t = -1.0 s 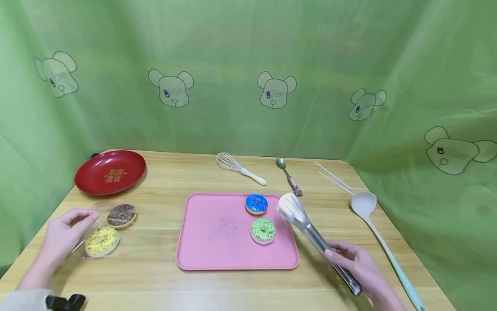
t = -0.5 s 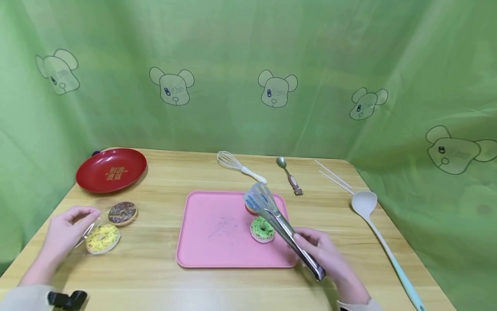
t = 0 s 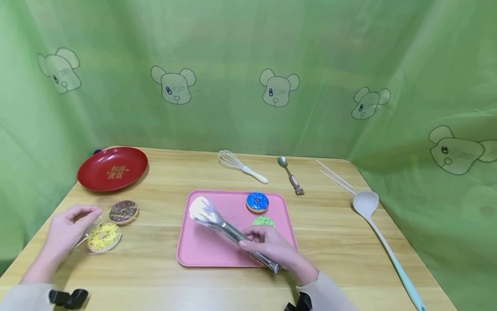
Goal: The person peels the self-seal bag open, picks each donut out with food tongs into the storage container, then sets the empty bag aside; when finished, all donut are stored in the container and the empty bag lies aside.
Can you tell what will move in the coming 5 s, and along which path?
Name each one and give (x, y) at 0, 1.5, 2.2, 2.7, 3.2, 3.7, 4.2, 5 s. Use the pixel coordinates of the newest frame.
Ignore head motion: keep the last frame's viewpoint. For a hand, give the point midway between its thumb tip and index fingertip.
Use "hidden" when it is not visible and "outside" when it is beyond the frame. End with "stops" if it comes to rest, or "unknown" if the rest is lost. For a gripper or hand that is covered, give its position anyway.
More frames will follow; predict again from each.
metal food tongs: (232, 232) (160, 224) (165, 222) (188, 228) (224, 235) (249, 243) (253, 238) (257, 228)
chocolate sprinkled donut: (124, 212) (124, 212) (128, 208) (148, 209) (182, 211) (209, 212) (216, 209) (220, 210)
right hand: (252, 239) (182, 229) (186, 227) (208, 234) (243, 241) (266, 248) (268, 243) (274, 233)

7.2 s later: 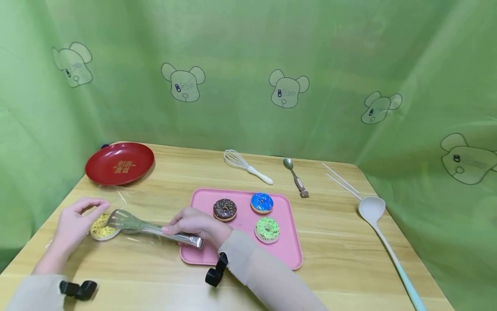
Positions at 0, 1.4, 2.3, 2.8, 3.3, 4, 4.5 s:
metal food tongs: (155, 230) (186, 229) (235, 235) (258, 250) (262, 257) (292, 249) (336, 246)
yellow sprinkled donut: (105, 226) (134, 217) (184, 213) (205, 228) (208, 236) stops
left hand: (123, 203) (117, 203) (115, 202) (113, 203) (110, 204) (112, 205) (116, 207)
right hand: (178, 231) (209, 230) (257, 236) (280, 253) (283, 259) (312, 252) (353, 249)

